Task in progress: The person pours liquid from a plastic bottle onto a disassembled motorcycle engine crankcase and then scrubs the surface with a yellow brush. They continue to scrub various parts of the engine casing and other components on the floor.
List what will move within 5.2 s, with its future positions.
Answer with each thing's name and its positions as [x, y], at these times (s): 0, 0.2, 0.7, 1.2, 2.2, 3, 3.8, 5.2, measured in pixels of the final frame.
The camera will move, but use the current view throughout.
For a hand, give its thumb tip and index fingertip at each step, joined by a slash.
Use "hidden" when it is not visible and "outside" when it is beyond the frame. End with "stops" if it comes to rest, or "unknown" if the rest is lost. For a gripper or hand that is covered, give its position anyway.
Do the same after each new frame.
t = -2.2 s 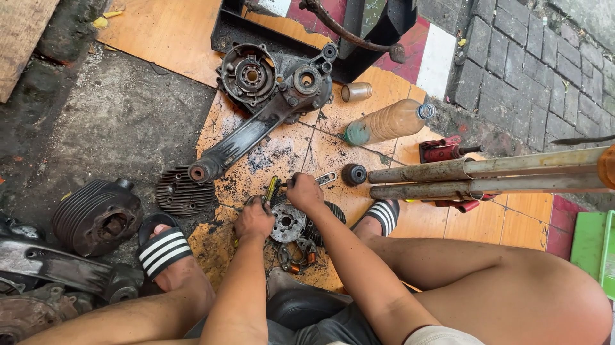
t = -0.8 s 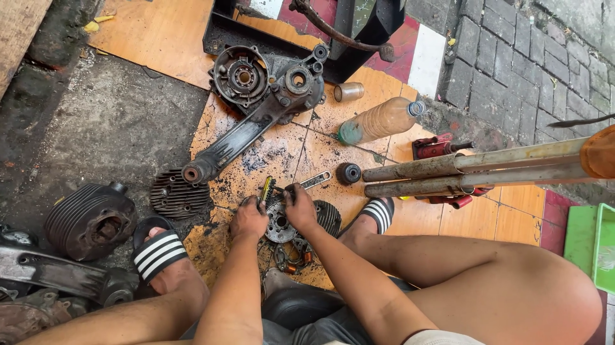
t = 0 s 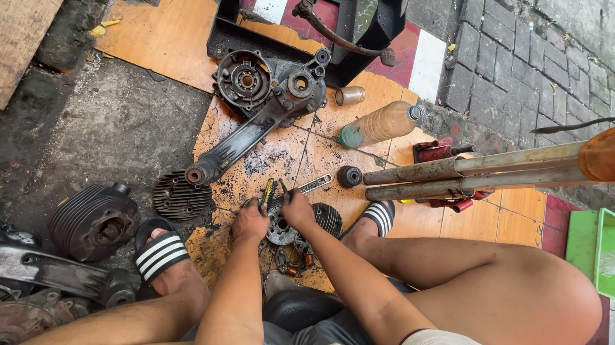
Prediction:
yellow wire brush: [266, 196] [266, 197] [267, 196] [267, 196] [267, 197] [262, 196] [262, 196] [251, 199]
thin metal scraper tool: [284, 190] [280, 194] [276, 197] [278, 195] [276, 196] [283, 189] [274, 193] [303, 188]
left hand: [264, 210]/[260, 211] [264, 209]/[260, 210] [264, 210]/[260, 210] [264, 209]/[260, 212] [265, 210]/[260, 210] [260, 205]/[254, 207] [262, 210]/[258, 208] [251, 209]/[246, 211]
right hand: [281, 198]/[282, 200] [274, 200]/[278, 203] [271, 204]/[277, 203] [275, 200]/[280, 200] [273, 206]/[280, 202] [281, 195]/[285, 188] [275, 199]/[276, 196] [302, 194]/[303, 193]

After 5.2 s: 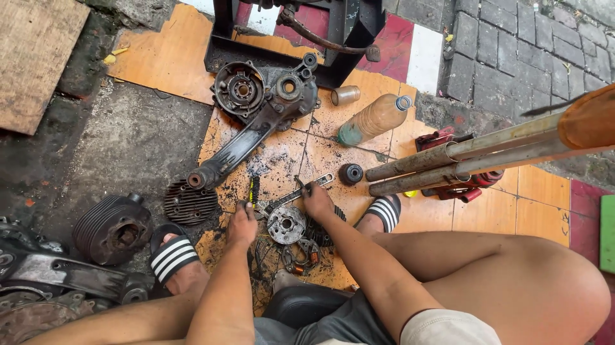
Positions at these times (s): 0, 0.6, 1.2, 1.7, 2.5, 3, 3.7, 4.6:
yellow wire brush: [251, 198] [260, 187] [259, 196] [256, 199] [248, 208] [248, 204] [253, 194] [249, 200]
thin metal scraper tool: [302, 186] [286, 196] [287, 200] [286, 202] [302, 191] [303, 191] [282, 196] [299, 197]
left hand: [251, 207]/[248, 210] [279, 205]/[266, 201] [275, 208]/[269, 208] [274, 209]/[265, 210] [265, 215]/[256, 215] [267, 208]/[257, 211] [265, 193]/[261, 202] [258, 211]/[253, 212]
right hand: [301, 192]/[302, 191] [296, 197]/[295, 191] [290, 209]/[289, 204] [288, 211]/[286, 206] [309, 201]/[312, 193] [303, 195]/[300, 189] [279, 197]/[278, 194] [296, 204]/[293, 193]

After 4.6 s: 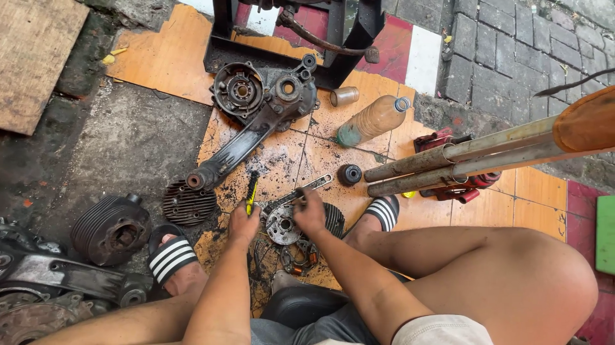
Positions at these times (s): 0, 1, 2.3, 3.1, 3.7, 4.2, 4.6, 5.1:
yellow wire brush: [251, 199] [276, 139] [274, 131] [261, 147] [268, 144] [273, 129] [277, 131] [263, 135]
left hand: [260, 210]/[255, 210] [202, 137]/[184, 131] [191, 158]/[198, 156] stops
right hand: [297, 203]/[294, 193] [286, 163]/[291, 153] [286, 163]/[284, 142] [275, 184]/[268, 162] [279, 175]/[275, 161] [286, 158]/[282, 138] [296, 163]/[287, 147] [278, 160]/[275, 153]

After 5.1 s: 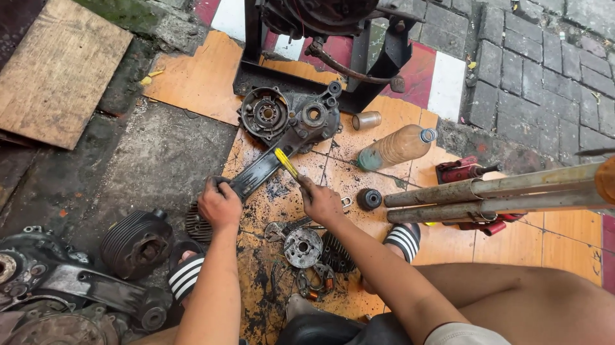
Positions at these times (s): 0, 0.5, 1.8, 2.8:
yellow wire brush: [289, 167] [287, 153] [254, 181] [266, 169]
right hand: [303, 192]/[299, 183] [298, 177]/[294, 167] [273, 197]/[265, 190] [279, 192]/[270, 181]

